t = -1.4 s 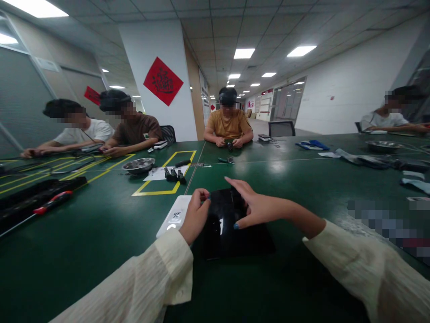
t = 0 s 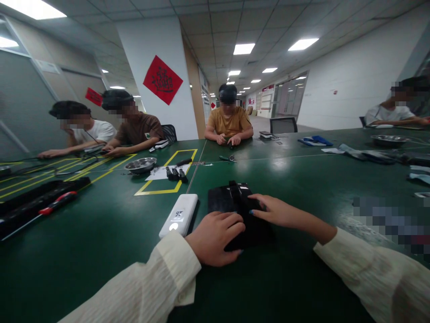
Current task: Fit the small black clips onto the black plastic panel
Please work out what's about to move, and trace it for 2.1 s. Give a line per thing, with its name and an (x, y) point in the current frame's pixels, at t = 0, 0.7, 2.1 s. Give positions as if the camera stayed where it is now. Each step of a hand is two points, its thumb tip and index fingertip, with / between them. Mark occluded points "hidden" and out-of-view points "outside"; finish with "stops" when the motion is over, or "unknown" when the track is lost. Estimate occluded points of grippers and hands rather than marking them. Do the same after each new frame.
glossy black plastic panel: (238, 217) (236, 206) (231, 201)
small black plastic clip: (237, 195) (235, 185) (229, 187)
left hand: (239, 252)/(244, 232) (235, 233)/(252, 224) (229, 228)/(234, 225)
right hand: (251, 211)/(247, 197) (256, 203)/(252, 195) (211, 249)/(201, 225)

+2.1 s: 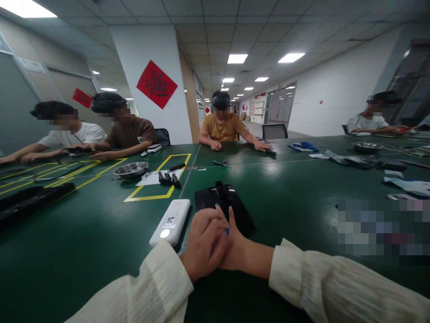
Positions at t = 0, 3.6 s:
glossy black plastic panel: (224, 206) (297, 157)
left hand: (222, 233)/(226, 230) (236, 253)/(243, 252)
right hand: (204, 256)/(195, 231) (297, 153)/(290, 150)

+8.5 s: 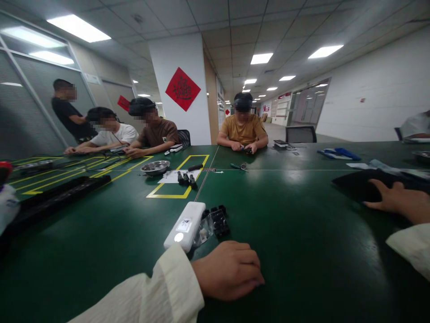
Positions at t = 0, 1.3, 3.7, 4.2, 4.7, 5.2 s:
left hand: (257, 287)/(263, 284) (256, 283)/(263, 284) (263, 306)/(277, 274) stops

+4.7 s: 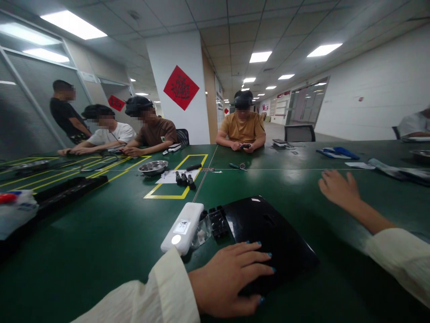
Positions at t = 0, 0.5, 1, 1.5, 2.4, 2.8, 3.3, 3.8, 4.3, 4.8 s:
glossy black plastic panel: (267, 235) (265, 236) (266, 242) (263, 241) (271, 247) (275, 250) (275, 249) (283, 253) stops
small black plastic clip: (218, 223) (218, 223) (224, 225) (222, 223) (224, 229) (224, 226) (222, 215) (262, 259) (272, 259) (292, 212)
left hand: (261, 308)/(278, 275) (262, 308)/(278, 276) (224, 233)/(230, 207) (226, 233)/(221, 204) (230, 233)/(225, 205) (227, 231)/(223, 200) (232, 231)/(236, 213) (245, 285)/(254, 305) (252, 285)/(269, 299) (240, 254)/(253, 249)

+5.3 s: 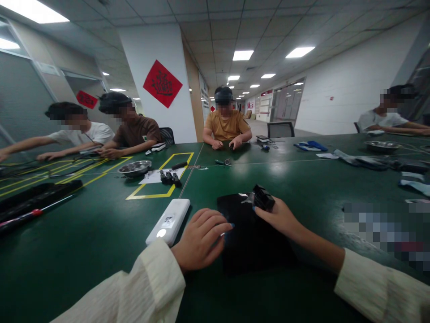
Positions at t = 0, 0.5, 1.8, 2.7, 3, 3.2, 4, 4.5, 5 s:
glossy black plastic panel: (252, 231) (252, 231) (252, 231) (252, 231) (252, 231) (252, 231) (249, 208) (244, 222) (249, 223)
small black plastic clip: (262, 199) (254, 203) (250, 200) (250, 200) (250, 200) (250, 200) (262, 200) (265, 215) (266, 217)
left hand: (221, 237)/(231, 230) (222, 237)/(232, 231) (230, 248)/(243, 239) (229, 237)/(236, 240) (230, 237)/(238, 239) (228, 237)/(236, 239) (206, 211)/(210, 210) (222, 227)/(225, 225) (228, 215)/(229, 219)
right hand: (256, 209)/(255, 206) (253, 216)/(252, 194) (250, 232)/(246, 233) (242, 235)/(236, 234) (239, 237)/(234, 236) (239, 237)/(234, 232) (271, 193)/(266, 180) (263, 212)/(256, 198) (266, 213)/(259, 205)

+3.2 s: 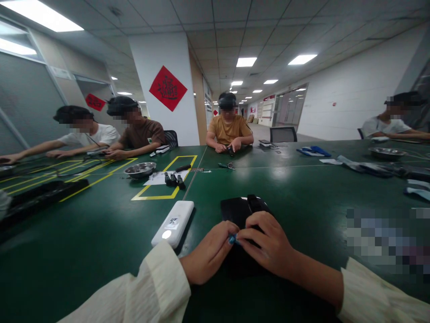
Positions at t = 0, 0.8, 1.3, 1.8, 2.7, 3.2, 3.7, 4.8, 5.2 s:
glossy black plastic panel: (251, 230) (253, 212) (250, 225) (254, 227) (251, 232) (256, 231) stops
small black plastic clip: (255, 204) (266, 204) (270, 219) (271, 221) (272, 227) (279, 226) hidden hidden hidden
left hand: (234, 240)/(241, 242) (211, 214)/(215, 213) (227, 230)/(230, 228) (233, 218)/(234, 222) (237, 224)/(239, 230) (239, 227)/(240, 229) (235, 230)/(240, 221) (236, 232)/(236, 231) (236, 231)/(236, 230)
right hand: (244, 240)/(239, 235) (275, 197)/(270, 184) (267, 217)/(260, 202) (270, 218)/(263, 209) (274, 214)/(267, 209) stops

